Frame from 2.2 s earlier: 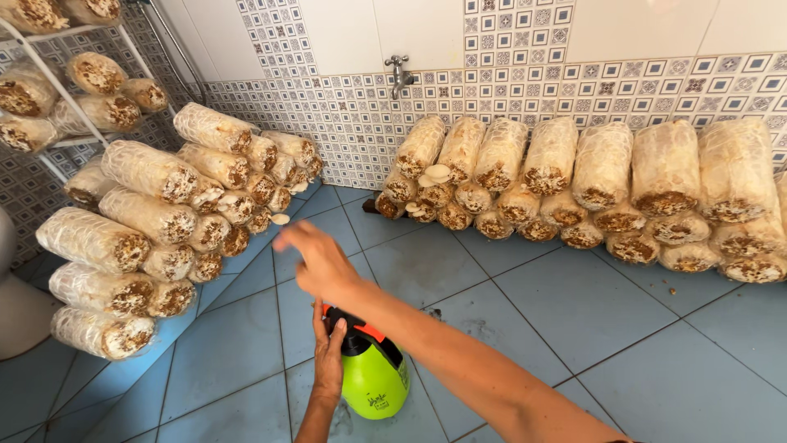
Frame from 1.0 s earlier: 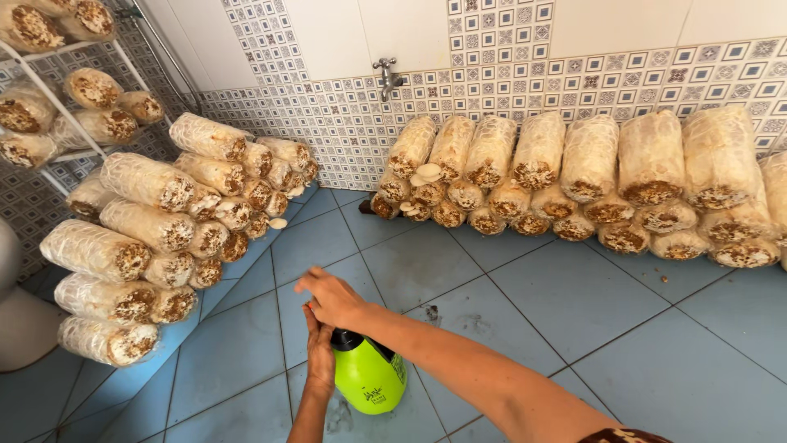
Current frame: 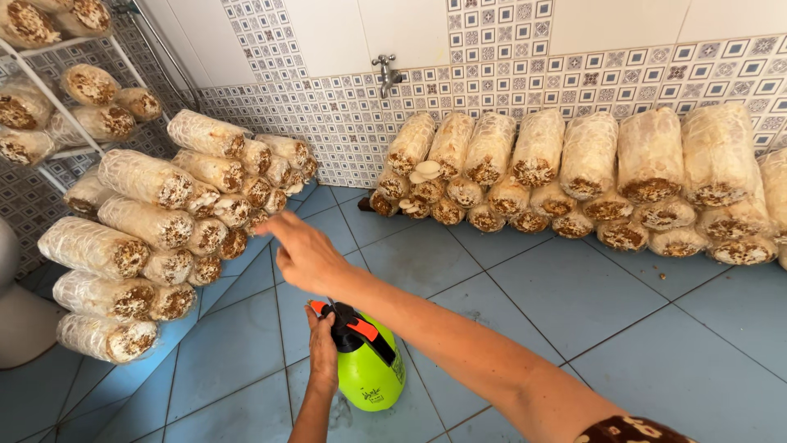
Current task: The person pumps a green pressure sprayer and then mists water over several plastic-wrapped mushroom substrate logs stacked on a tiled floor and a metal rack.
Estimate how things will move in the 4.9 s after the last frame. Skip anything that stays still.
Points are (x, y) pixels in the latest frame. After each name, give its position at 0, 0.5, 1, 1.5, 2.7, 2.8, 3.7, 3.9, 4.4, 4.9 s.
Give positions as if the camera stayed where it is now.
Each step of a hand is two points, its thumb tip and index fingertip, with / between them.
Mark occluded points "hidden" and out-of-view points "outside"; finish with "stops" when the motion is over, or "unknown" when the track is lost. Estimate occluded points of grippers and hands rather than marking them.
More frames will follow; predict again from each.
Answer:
left hand: (329, 314)/(309, 304) (316, 307)/(326, 303) (324, 312)/(326, 304) (321, 313)/(328, 308) (322, 311)/(333, 308) (322, 312)/(337, 312) stops
right hand: (288, 254)/(273, 244) (312, 299)/(299, 290) (303, 297)/(306, 296) (286, 267)/(279, 259) (313, 303)/(302, 293) (297, 272)/(281, 267) (290, 282)/(283, 278) (317, 313)/(311, 306) (296, 282)/(287, 279) (294, 273)/(278, 267)

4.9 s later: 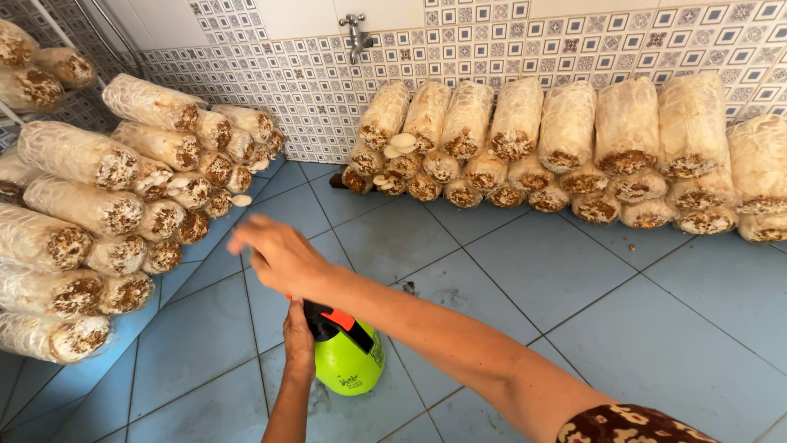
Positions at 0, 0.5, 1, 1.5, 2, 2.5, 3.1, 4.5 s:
right hand: (259, 255)/(239, 250) (273, 291)/(276, 287) (238, 256)/(231, 249) (273, 270)/(250, 264) (284, 301)/(276, 294) (258, 261)/(250, 257) (249, 245)/(227, 237) (253, 254)/(230, 243)

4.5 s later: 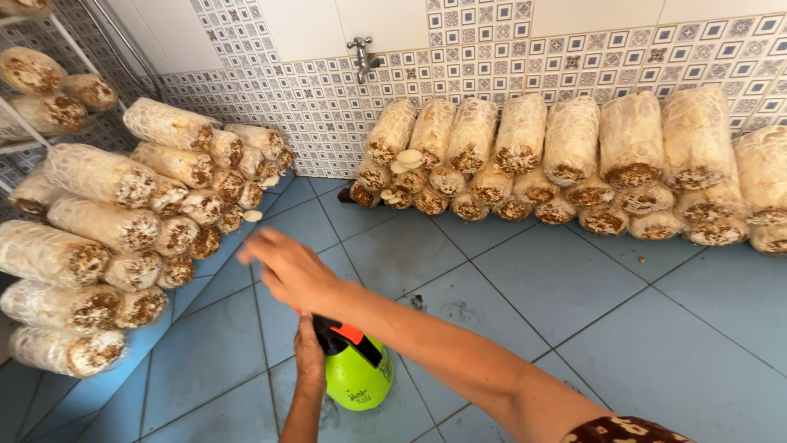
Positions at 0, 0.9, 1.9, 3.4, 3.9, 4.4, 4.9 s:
green pressure sprayer: (353, 361) (356, 364) (353, 363) (324, 334) (316, 317) (307, 310) (307, 310)
left hand: (303, 310)/(323, 308) (301, 315)/(318, 312) (299, 311)/(324, 318) (295, 272)/(314, 289) (296, 263)/(300, 269) (288, 250)/(291, 261) (287, 250)/(291, 260)
right hand: (269, 269)/(248, 259) (289, 298)/(288, 291) (326, 316)/(337, 343) (329, 299)/(328, 329) (310, 310)/(314, 313) (302, 301)/(303, 303) (302, 301)/(302, 301)

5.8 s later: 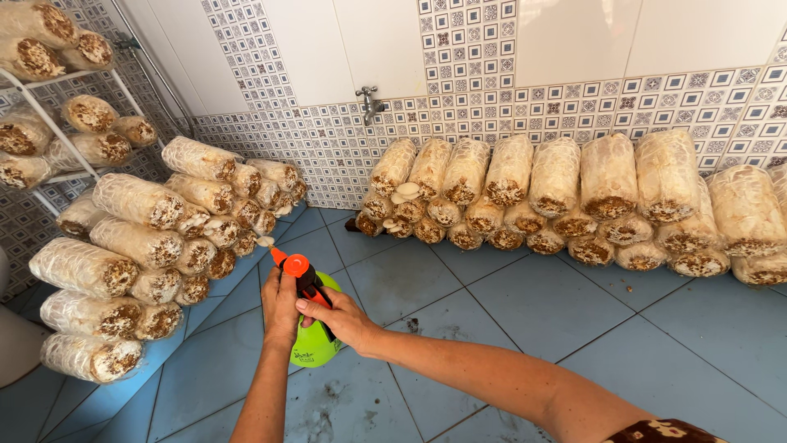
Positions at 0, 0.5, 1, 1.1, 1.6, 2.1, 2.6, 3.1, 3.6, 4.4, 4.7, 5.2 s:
green pressure sprayer: (312, 320) (312, 323) (311, 323) (311, 322) (297, 308) (292, 303) (292, 305) stops
left hand: (292, 264)/(300, 271) (291, 265)/(298, 270) (288, 266)/(297, 272) (288, 265)/(295, 273) (279, 255)/(284, 265) (274, 250)/(277, 250) (274, 251)/(280, 257) stops
right hand: (300, 303)/(305, 312) (299, 305)/(303, 313) (299, 305)/(302, 313) (298, 304)/(302, 313) (291, 297)/(293, 301) (287, 294)/(287, 298) stops

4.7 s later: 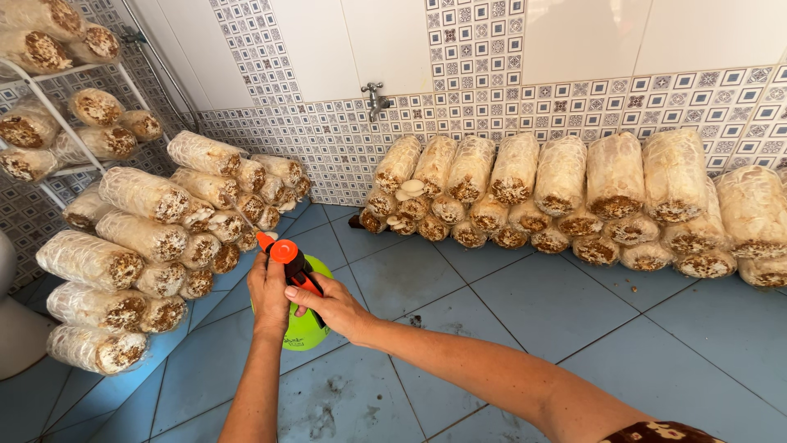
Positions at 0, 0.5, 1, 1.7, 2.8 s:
left hand: (279, 248)/(284, 249) (277, 252)/(284, 255) (273, 258)/(281, 264) stops

